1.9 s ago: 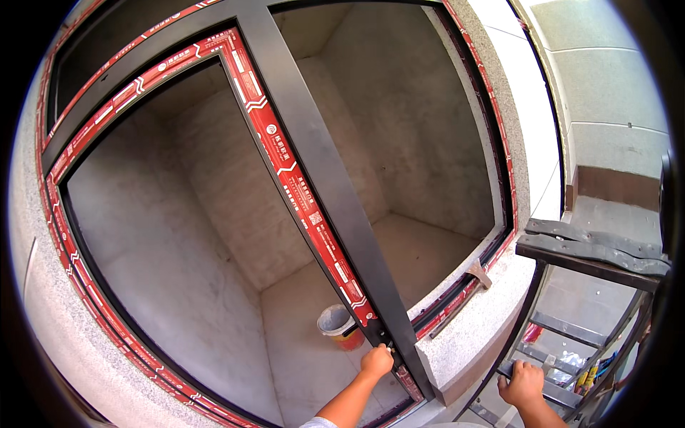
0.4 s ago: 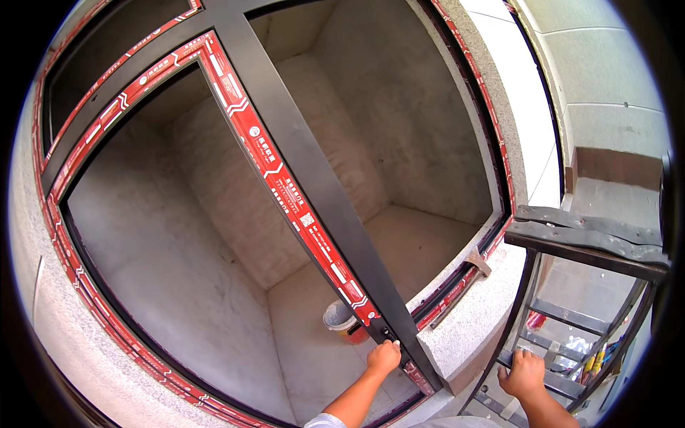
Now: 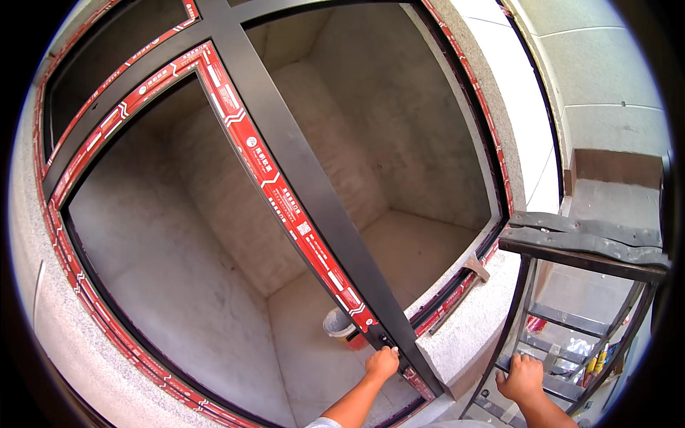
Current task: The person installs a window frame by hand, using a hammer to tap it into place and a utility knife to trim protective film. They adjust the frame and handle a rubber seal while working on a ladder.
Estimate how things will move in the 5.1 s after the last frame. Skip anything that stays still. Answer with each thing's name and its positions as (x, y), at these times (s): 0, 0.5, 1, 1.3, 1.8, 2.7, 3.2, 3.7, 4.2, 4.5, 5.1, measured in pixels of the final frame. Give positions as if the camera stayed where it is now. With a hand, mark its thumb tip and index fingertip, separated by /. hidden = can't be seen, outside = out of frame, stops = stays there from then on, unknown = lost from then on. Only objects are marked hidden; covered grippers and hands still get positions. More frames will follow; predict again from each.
left hand: (395, 347)/(387, 354) (337, 283)/(332, 286) (244, 149)/(248, 158) (243, 149)/(247, 159) (243, 149)/(247, 162) (389, 391)/(388, 391) (405, 386)/(401, 390) (408, 385)/(404, 391) (407, 388)/(406, 387) (395, 390)/(395, 387) (374, 377)/(375, 380)
right hand: (499, 375)/(516, 366) (500, 375)/(516, 366) (499, 375)/(515, 364) (498, 375)/(515, 366) (498, 375)/(515, 366) (504, 365)/(523, 360) (513, 367)/(526, 363) (510, 367)/(525, 357) (510, 367)/(524, 356) (509, 366)/(524, 358) (524, 347)/(538, 345)

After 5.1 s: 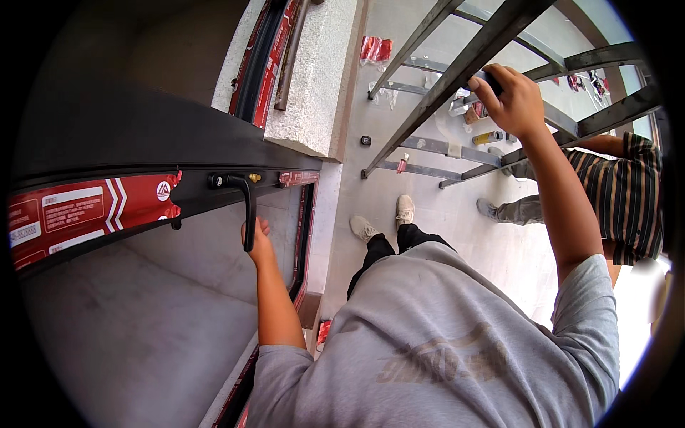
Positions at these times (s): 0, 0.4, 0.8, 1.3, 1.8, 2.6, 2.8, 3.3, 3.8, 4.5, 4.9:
hatchet-style hammer: (292, 48) (292, 48) (294, 45) (312, 27) (397, 200) (427, 281) (388, 302) (394, 324) (373, 337) (464, 366) (549, 370)
metal stepladder: (498, 91) (498, 91) (498, 91) (498, 91) (498, 91) (498, 91) (505, 99) (496, 110) (494, 212) (533, 181) (533, 181)
left hand: (253, 218)/(256, 216) (291, 268)/(292, 267) (318, 319)/(318, 318) (351, 332)/(352, 331) (336, 305)/(332, 302) (396, 295)/(392, 284) (372, 314)/(366, 309) (379, 332)/(374, 326) (364, 338)/(355, 330) (444, 362)/(437, 352) (511, 390)/(521, 368)
right hand: (475, 81)/(489, 77) (354, 93)/(356, 86) (279, 61)/(302, 57) (301, 45)/(303, 50) (394, 207)/(395, 195) (482, 200)/(487, 191) (522, 129)/(528, 124) (510, 138)/(508, 142) (509, 207)/(507, 213) (477, 338)/(478, 320) (532, 351)/(542, 342)

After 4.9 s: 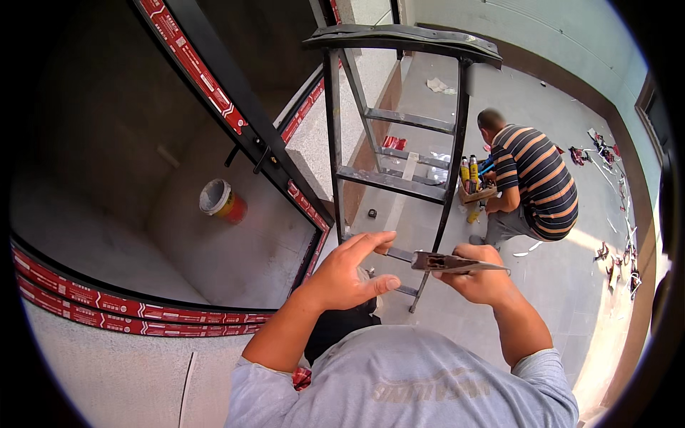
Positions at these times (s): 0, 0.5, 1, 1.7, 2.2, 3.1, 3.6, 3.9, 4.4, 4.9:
hatchet-style hammer: (455, 264) (465, 26) (463, 64) (454, 67) (472, 79) outside outside outside (312, 12) (310, 22)
left hand: (397, 285)/(392, 233) (349, 25)/(344, 23) (356, 46)/(351, 45) (355, 44)/(343, 48) (362, 50)/(349, 48) (355, 88)/(363, 85) outside unknown
right hand: (442, 273)/(457, 267) (453, 26)/(451, 20) (453, 62)/(455, 58) (442, 69)/(445, 65) (461, 80)/(461, 76) outside outside outside/(328, 3) (322, 8)/(340, 23) (331, 15)/(345, 31)

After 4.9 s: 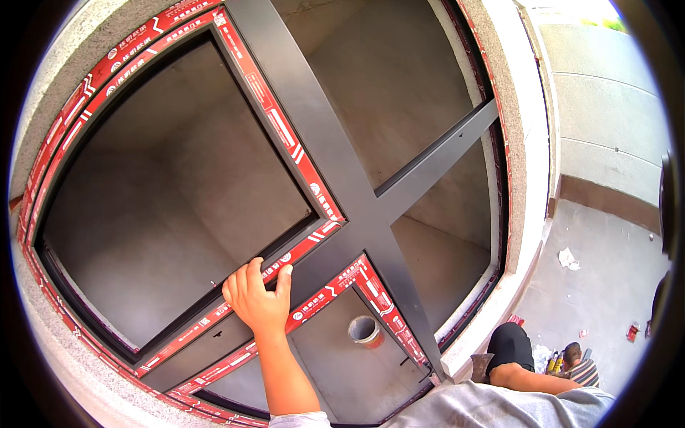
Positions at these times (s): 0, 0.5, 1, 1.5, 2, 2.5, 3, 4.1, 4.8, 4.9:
hatchet-style hammer: (483, 368) (484, 372) (483, 372) (482, 374) (476, 363) (456, 368) (457, 370) (454, 373) (444, 370) (440, 370)
wooden wedge: hidden hidden hidden hidden hidden hidden (600, 336) (458, 320) outside outside
left hand: (286, 268)/(259, 261) (286, 266)/(258, 260) (284, 263)/(255, 257) (281, 271)/(256, 257) (457, 360)/(462, 359) (430, 362)/(432, 361) (433, 364)/(435, 363) (445, 385)/(447, 373) (429, 379)/(425, 368) (427, 378)/(423, 368)
right hand: (490, 384)/(494, 381) (489, 389)/(498, 385) (491, 389)/(497, 386) (488, 391)/(496, 388) (463, 381)/(464, 373) (592, 328)/(599, 317) (592, 343)/(591, 344) (455, 325)/(452, 335) outside/(368, 8) outside

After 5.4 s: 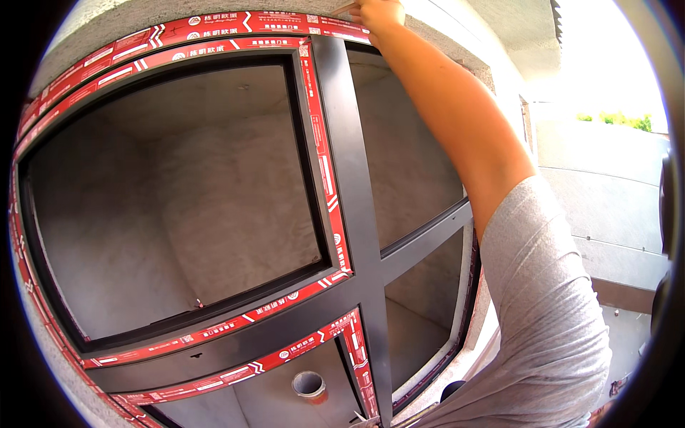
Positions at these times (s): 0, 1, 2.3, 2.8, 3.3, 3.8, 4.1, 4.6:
hatchet-style hammer: (369, 422) (389, 416) (365, 50) (369, 50) (361, 50) (367, 49) (363, 47) (427, 164)
wooden wedge: (360, 417) (356, 397) (201, 280) stops
left hand: outside/(373, 425) outside/(368, 413) (228, 304)/(220, 301) (228, 303)/(221, 300) (229, 303)/(221, 299) (229, 303)/(221, 299) (229, 303)/(221, 301) (226, 304)/(217, 304)
right hand: outside/(356, 5) (424, 413)/(426, 402) (361, 58)/(347, 86) (364, 58)/(351, 88) (358, 58)/(349, 89) (358, 59)/(350, 90) (357, 59)/(349, 90) (436, 202)/(413, 235)

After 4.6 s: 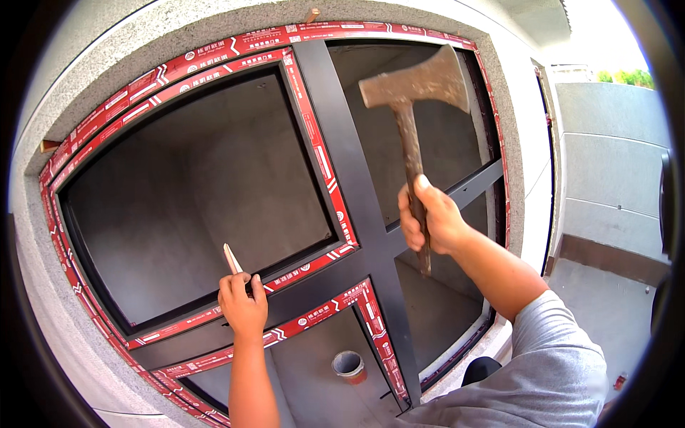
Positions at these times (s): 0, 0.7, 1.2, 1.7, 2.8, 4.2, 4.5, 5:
hatchet-style hammer: (411, 139) (454, 378) (432, 411) (440, 416) (484, 410) (467, 424) (468, 413) (460, 404)
wooden wedge: (232, 260) (237, 258) (233, 256) (229, 252) hidden (219, 249) (244, 250) (237, 248)
left hand: (256, 276)/(248, 277) (270, 288)/(251, 274) (270, 285)/(249, 266) (267, 275)/(248, 262) (259, 264)/(253, 265) (233, 267)/(222, 264) (253, 265)/(245, 266) (258, 267)/(252, 267)
right hand: (422, 173)/(407, 206) (462, 398)/(471, 397) (460, 419)/(464, 417) (476, 415)/(478, 413) (528, 398)/(529, 394) (504, 417)/(507, 414) (506, 405)/(507, 404) (468, 410)/(473, 408)

